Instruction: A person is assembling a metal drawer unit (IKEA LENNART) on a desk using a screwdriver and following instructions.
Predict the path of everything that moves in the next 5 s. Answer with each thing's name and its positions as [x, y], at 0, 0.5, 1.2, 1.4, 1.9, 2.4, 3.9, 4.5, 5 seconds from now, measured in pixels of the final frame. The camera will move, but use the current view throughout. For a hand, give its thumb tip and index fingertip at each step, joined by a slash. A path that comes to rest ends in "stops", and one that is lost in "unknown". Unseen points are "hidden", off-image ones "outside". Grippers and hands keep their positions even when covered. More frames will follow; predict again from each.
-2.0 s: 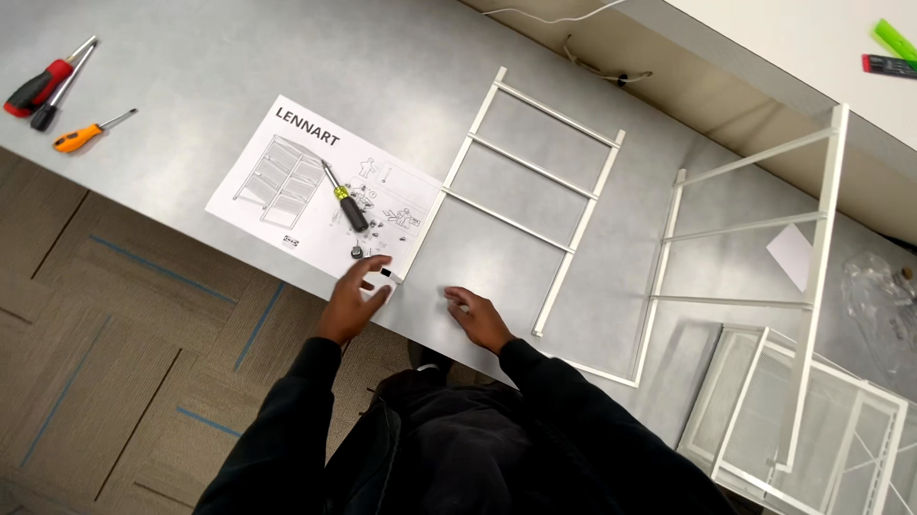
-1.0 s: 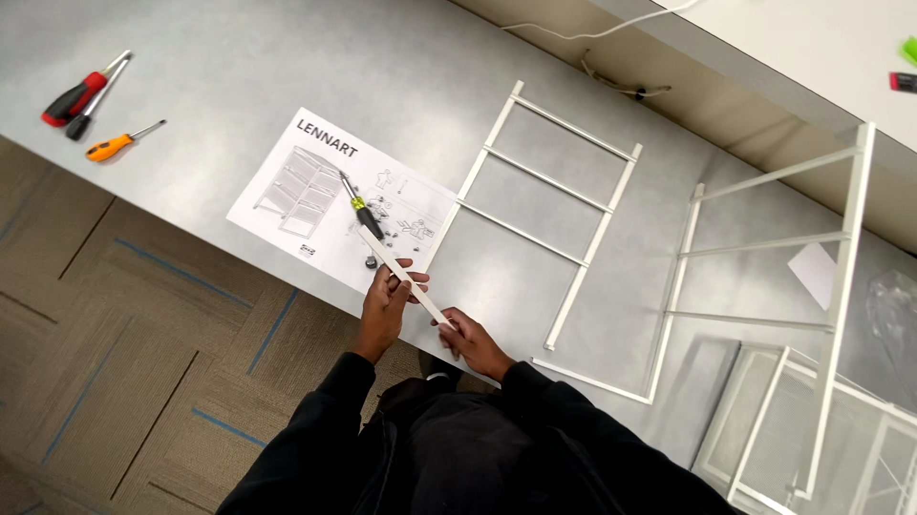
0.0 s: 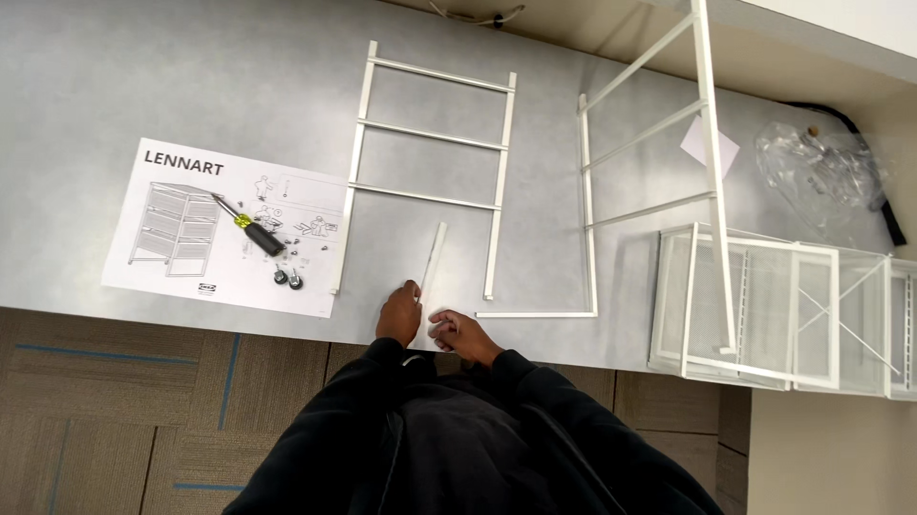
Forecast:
short white metal bar: [534, 315] [534, 315] [550, 312] [550, 322] [523, 342] [499, 336] [574, 329] [491, 317] [465, 277]
white ladder-shaped side frame: [645, 177] [645, 177] [648, 174] [653, 182] [659, 220] [624, 232] [567, 203] stops
left hand: [417, 304]/[417, 297] [447, 314]/[451, 302] [482, 315]/[482, 309] [483, 322]/[482, 319] [491, 346]/[490, 333] [504, 346]/[508, 331] [568, 324]/[569, 314] [472, 284]/[475, 275] [420, 298]/[407, 284]
right hand: [436, 333]/[430, 323] [592, 301]/[580, 293] [709, 275]/[729, 235] [726, 277]/[731, 251] [729, 315]/[728, 296] [658, 323]/[668, 302] [622, 300]/[632, 278] [513, 322]/[500, 310] [477, 310]/[473, 306]

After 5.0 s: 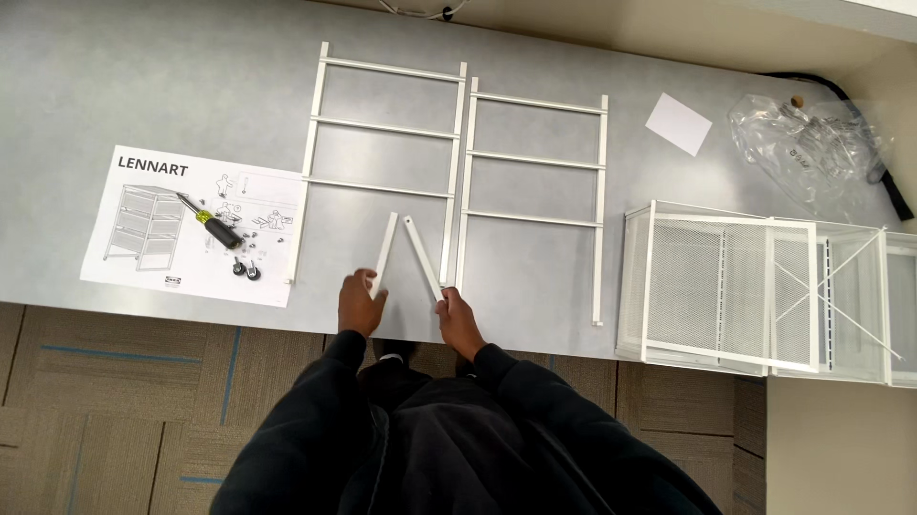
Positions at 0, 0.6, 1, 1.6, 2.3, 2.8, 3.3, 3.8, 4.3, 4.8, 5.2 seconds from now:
short white metal bar: [426, 266] [408, 275] stops
white ladder-shaped side frame: [383, 163] [383, 163] [383, 163] [389, 165] [388, 165] [387, 159] [473, 168] [545, 177] stops
left hand: [384, 289]/[372, 275] [385, 312]/[388, 287] [387, 320]/[392, 291] [305, 276]/[290, 261] [293, 276]/[293, 254] [289, 274]/[290, 251] [377, 283]/[371, 256] [457, 273]/[453, 251] [462, 279]/[455, 258] [463, 291]/[457, 268] [463, 283]/[457, 263]
right hand: [442, 300]/[440, 296] [413, 298]/[417, 291] [406, 302]/[412, 299] [451, 276]/[461, 269] [450, 282]/[459, 272] [462, 274]/[463, 264] [543, 297]/[543, 284] [611, 297]/[610, 287] [608, 288]/[613, 277] [602, 305]/[608, 281] [603, 302]/[608, 281]

